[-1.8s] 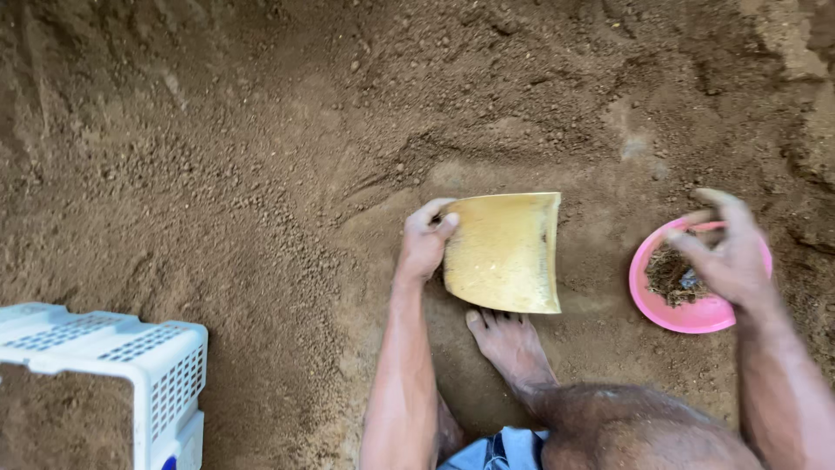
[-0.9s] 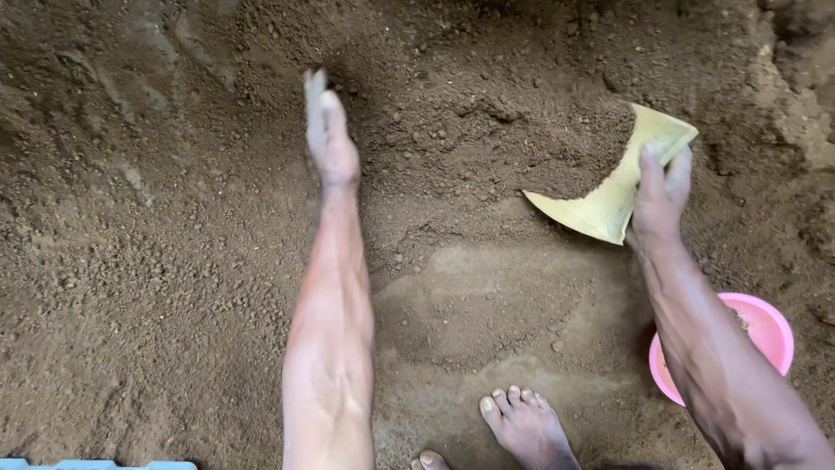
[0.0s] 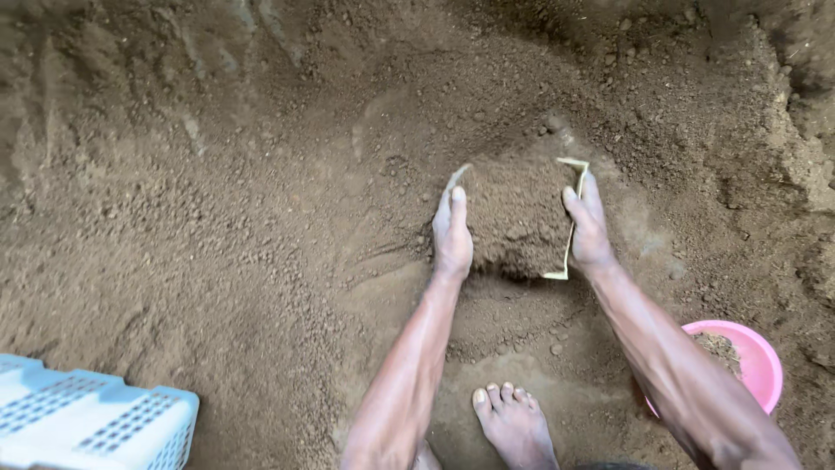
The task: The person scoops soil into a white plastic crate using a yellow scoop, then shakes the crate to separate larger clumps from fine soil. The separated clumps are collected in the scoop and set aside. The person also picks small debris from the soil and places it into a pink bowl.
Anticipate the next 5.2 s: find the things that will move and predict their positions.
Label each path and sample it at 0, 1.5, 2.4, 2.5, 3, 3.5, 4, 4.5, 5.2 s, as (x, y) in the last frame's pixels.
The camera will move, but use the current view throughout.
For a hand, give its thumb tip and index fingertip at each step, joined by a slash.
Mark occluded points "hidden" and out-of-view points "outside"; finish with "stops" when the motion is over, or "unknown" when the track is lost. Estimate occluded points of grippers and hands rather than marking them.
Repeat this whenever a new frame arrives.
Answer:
yellow plastic scoop: (571, 222) hidden (405, 311) stops
left hand: (458, 190)/(462, 171) outside (231, 419)/(240, 412) outside outside outside outside outside outside

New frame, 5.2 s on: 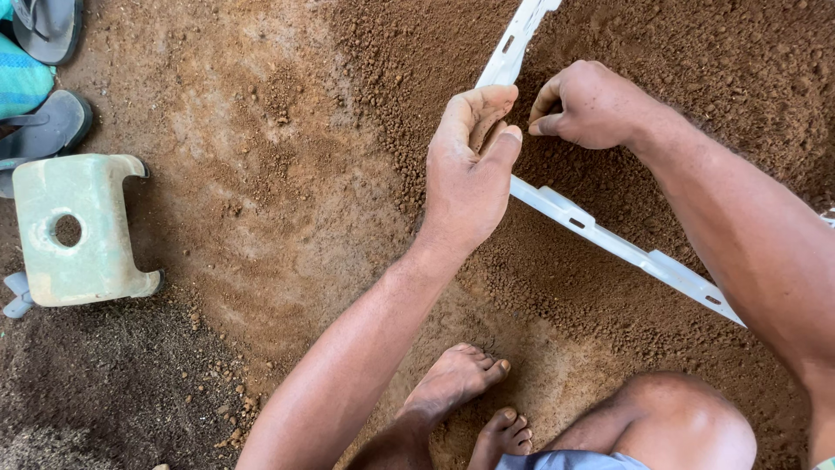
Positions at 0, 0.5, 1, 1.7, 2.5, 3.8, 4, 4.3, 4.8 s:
left hand: (507, 135)/(506, 92) (511, 135)/(507, 93) (521, 137)/(514, 95) (528, 134)/(519, 96) (558, 129)/(559, 92) outside outside outside outside
right hand: (535, 135)/(538, 129) (532, 134)/(534, 132) (586, 169)/(585, 172) (582, 179)/(582, 182) (816, 48)/(804, 62) outside outside outside outside

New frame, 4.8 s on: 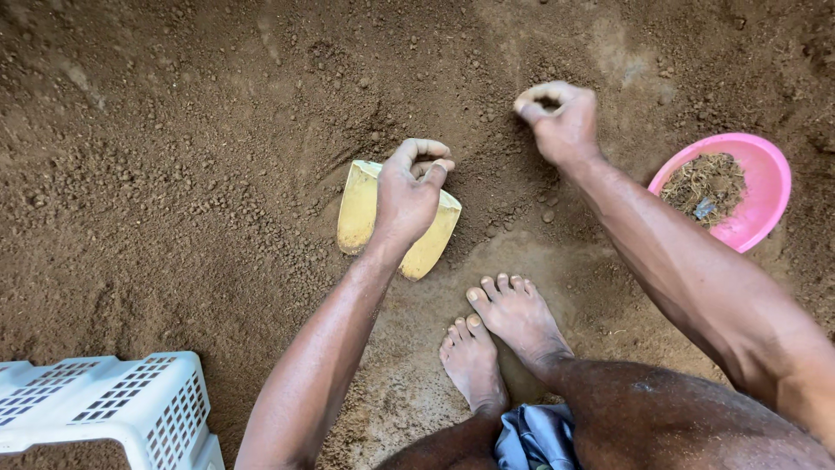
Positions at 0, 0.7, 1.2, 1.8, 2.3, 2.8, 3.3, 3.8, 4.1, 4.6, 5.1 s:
thin root debris: hidden (436, 24) (441, 20) (424, 33) outside outside outside outside outside outside outside
left hand: (441, 165)/(444, 152) (408, 129)/(406, 118) (420, 120)/(418, 108) (417, 126)/(417, 107) (423, 119)/(422, 105) (422, 119)/(422, 106) (416, 115)/(416, 99) stops
right hand: (524, 106)/(522, 103) (458, 33)/(460, 30) (461, 35)/(460, 37) (448, 42)/(449, 39) (475, 10)/(472, 12) (461, 8)/(461, 14) outside outside outside outside outside

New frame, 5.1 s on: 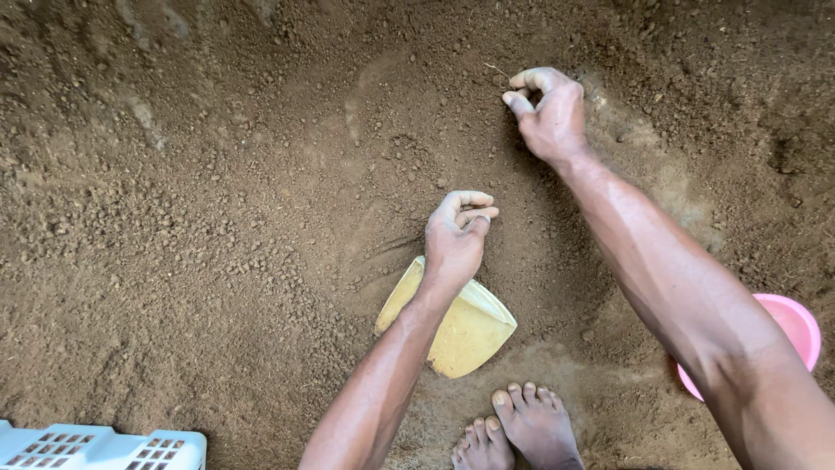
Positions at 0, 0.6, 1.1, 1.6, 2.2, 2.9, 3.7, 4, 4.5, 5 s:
yellow plastic scoop: (453, 321) (453, 321) (453, 321) (428, 338) (461, 312) stops
thin root debris: (498, 72) (631, 215) hidden hidden hidden hidden hidden hidden hidden hidden
small soil clod: (583, 90) (583, 90) (583, 90) (583, 90) (583, 90) (521, 186) (431, 183) hidden hidden hidden
left hand: (483, 217)/(487, 199) (520, 228)/(522, 215) (584, 250)/(587, 239) (396, 236)/(397, 224) (420, 196)/(403, 181) (511, 203)/(512, 184) (438, 189)/(441, 171) (409, 208)/(419, 167) (403, 208)/(399, 189) (487, 220)/(482, 211)
right hand: (511, 97)/(512, 90) (642, 238)/(639, 241) (748, 315)/(742, 301) (435, 325)/(453, 284) (560, 172)/(570, 156) (541, 169)/(552, 170) (501, 31)/(479, 26) (499, 17)/(476, 15) (607, 189)/(604, 193) (689, 296)/(696, 297)

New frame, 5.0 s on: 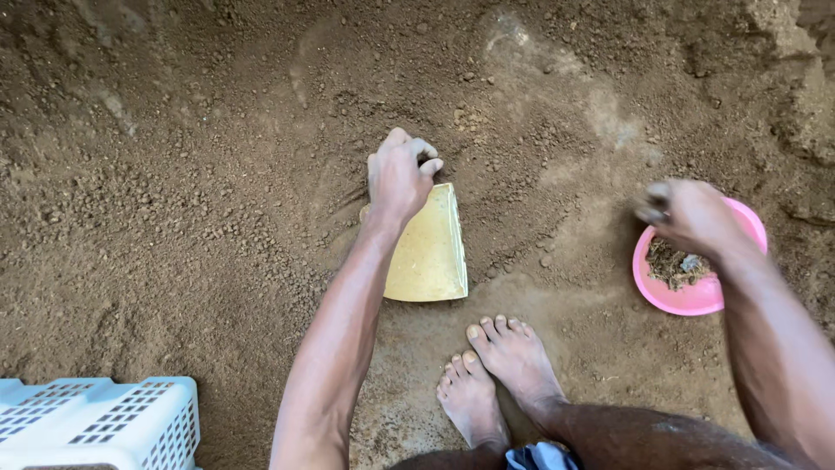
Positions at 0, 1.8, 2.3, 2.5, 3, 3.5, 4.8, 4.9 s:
yellow plastic scoop: (424, 248) outside outside outside outside hidden (287, 20) (332, 72)
left hand: (434, 160)/(429, 151) (338, 54)/(297, 20) outside unknown
right hand: (642, 216)/(650, 217) outside unknown

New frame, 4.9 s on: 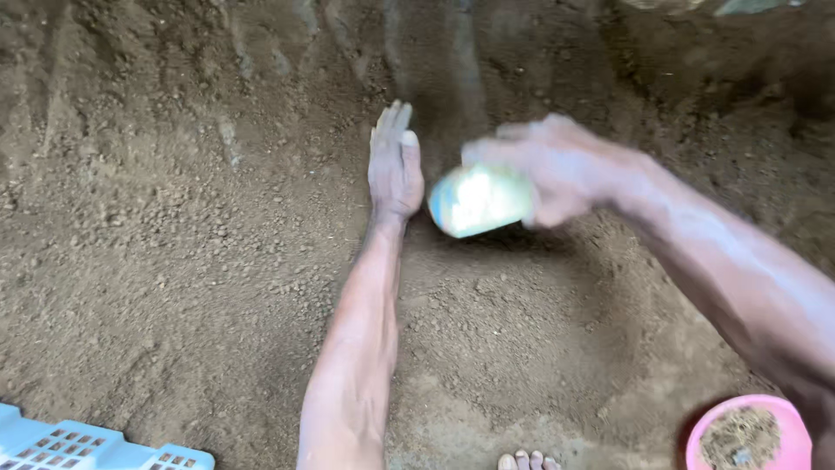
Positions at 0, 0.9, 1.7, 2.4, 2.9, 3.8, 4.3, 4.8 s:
yellow plastic scoop: (480, 200) (610, 54) (620, 110) (585, 277) (662, 185) (682, 239) (696, 278) hidden
left hand: (411, 136)/(405, 106) (487, 188)/(465, 151) (449, 228)/(436, 193) (495, 258)/(482, 211) (505, 269)/(505, 233) (400, 381)/(416, 370) (426, 409)/(430, 398) (425, 408)/(428, 400)
right hand: (527, 211)/(463, 169) (640, 102)/(645, 45) (613, 153)/(645, 103) (616, 296)/(597, 235) (685, 226)/(688, 159) (557, 395)/(557, 393) (507, 373)/(511, 375) (513, 408)/(508, 395)

